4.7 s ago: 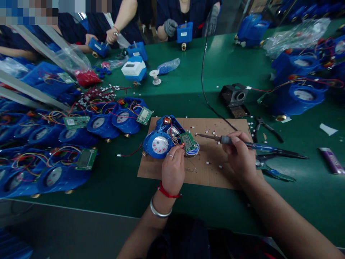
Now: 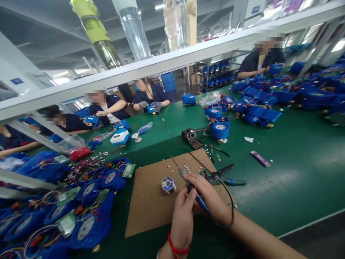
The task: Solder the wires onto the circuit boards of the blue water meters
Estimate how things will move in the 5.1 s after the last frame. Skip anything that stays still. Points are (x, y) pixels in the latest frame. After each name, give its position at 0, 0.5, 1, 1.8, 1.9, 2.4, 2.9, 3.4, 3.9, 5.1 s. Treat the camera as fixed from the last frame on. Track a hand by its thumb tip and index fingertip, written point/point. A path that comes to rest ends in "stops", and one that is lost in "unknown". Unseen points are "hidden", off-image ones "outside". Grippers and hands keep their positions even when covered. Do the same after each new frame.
soldering iron: (191, 187) (147, 172) (186, 184) (193, 187) (193, 188) (194, 191) (195, 192) (194, 191) (191, 191) (194, 193)
dark-handled pliers: (216, 151) (216, 151) (216, 150) (214, 170) (214, 171) (217, 171) (220, 171) (216, 176) (211, 180) (216, 182)
left hand: (193, 186)/(196, 179) (154, 178)/(158, 178) (189, 190)/(190, 190) (196, 193)/(196, 193) (197, 194)/(196, 194) (197, 198)/(197, 194) (195, 197)/(200, 200) (197, 197)/(198, 195) (193, 198)/(192, 191) (192, 198)/(203, 201)
right hand: (190, 195)/(183, 177) (215, 170)/(212, 167) (215, 157)/(218, 152) (216, 181)/(206, 166) (217, 180)/(206, 166) (220, 180)/(210, 176) (223, 181)/(213, 177) (218, 187)/(206, 171) (214, 191)/(203, 175) (221, 194)/(203, 176)

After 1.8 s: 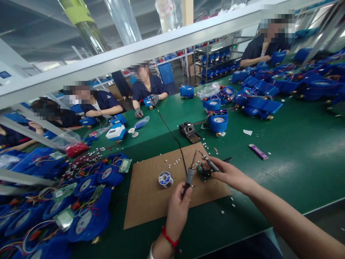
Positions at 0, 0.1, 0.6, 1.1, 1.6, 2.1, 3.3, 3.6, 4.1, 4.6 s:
dark-handled pliers: (210, 164) (210, 165) (213, 166) (216, 166) (212, 171) (207, 174) (212, 176) (207, 176) stops
left hand: (192, 188)/(192, 187) (192, 189)/(192, 188) (192, 192)/(193, 189) (190, 192)/(195, 194) (192, 192)/(194, 189) (188, 193)/(188, 186) (186, 193)/(198, 196) (189, 190)/(191, 185) (190, 194)/(194, 189) (191, 193)/(197, 192)
right hand: (212, 175)/(202, 160) (213, 174)/(202, 161) (215, 175)/(206, 170) (219, 175)/(209, 171) (214, 181)/(202, 166) (210, 185)/(199, 169) (217, 188)/(198, 170) (211, 189)/(197, 171) (215, 191)/(196, 175) (213, 190)/(199, 171)

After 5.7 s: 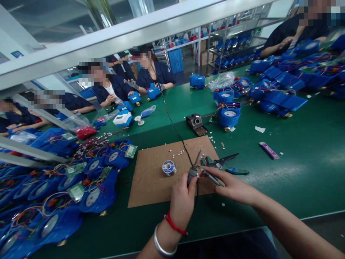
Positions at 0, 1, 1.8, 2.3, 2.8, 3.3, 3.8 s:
left hand: (195, 177)/(195, 177) (195, 178)/(195, 179) (194, 177)/(195, 177) (197, 178)/(200, 187) (193, 178)/(202, 189) (197, 178)/(201, 186) (196, 177)/(198, 178)
right hand: (215, 189)/(200, 168) (216, 192)/(197, 168) (216, 189)/(198, 167) (217, 192)/(198, 172) (221, 192)/(198, 172) (221, 193)/(200, 173) (215, 191)/(200, 173)

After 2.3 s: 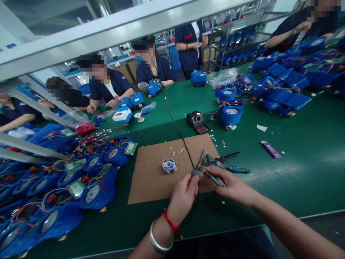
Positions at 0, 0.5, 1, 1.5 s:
left hand: (198, 176)/(201, 185) (195, 176)/(203, 187) (198, 176)/(202, 184) (197, 175)/(199, 176)

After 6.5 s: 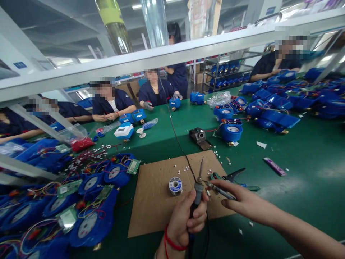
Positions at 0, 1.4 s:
soldering iron: (197, 196) (222, 206)
dark-handled pliers: (222, 191) (239, 196)
left hand: (195, 188)/(207, 198) (220, 196)/(230, 212)
right hand: (225, 203)/(210, 183) (248, 211)/(220, 185)

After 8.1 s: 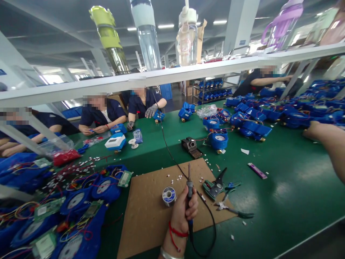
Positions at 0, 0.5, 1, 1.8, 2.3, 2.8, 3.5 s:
soldering iron: (190, 193) (191, 190) (191, 190) (192, 191) (191, 189) (194, 196) (201, 197)
dark gray cloth: hidden hidden (257, 98) (237, 124) hidden hidden (243, 178)
left hand: (189, 185)/(196, 191) (191, 186)/(196, 191) (190, 186)/(196, 192) (190, 187)/(198, 194) (189, 186)/(197, 192) (193, 188)/(200, 195) (198, 191)/(208, 201)

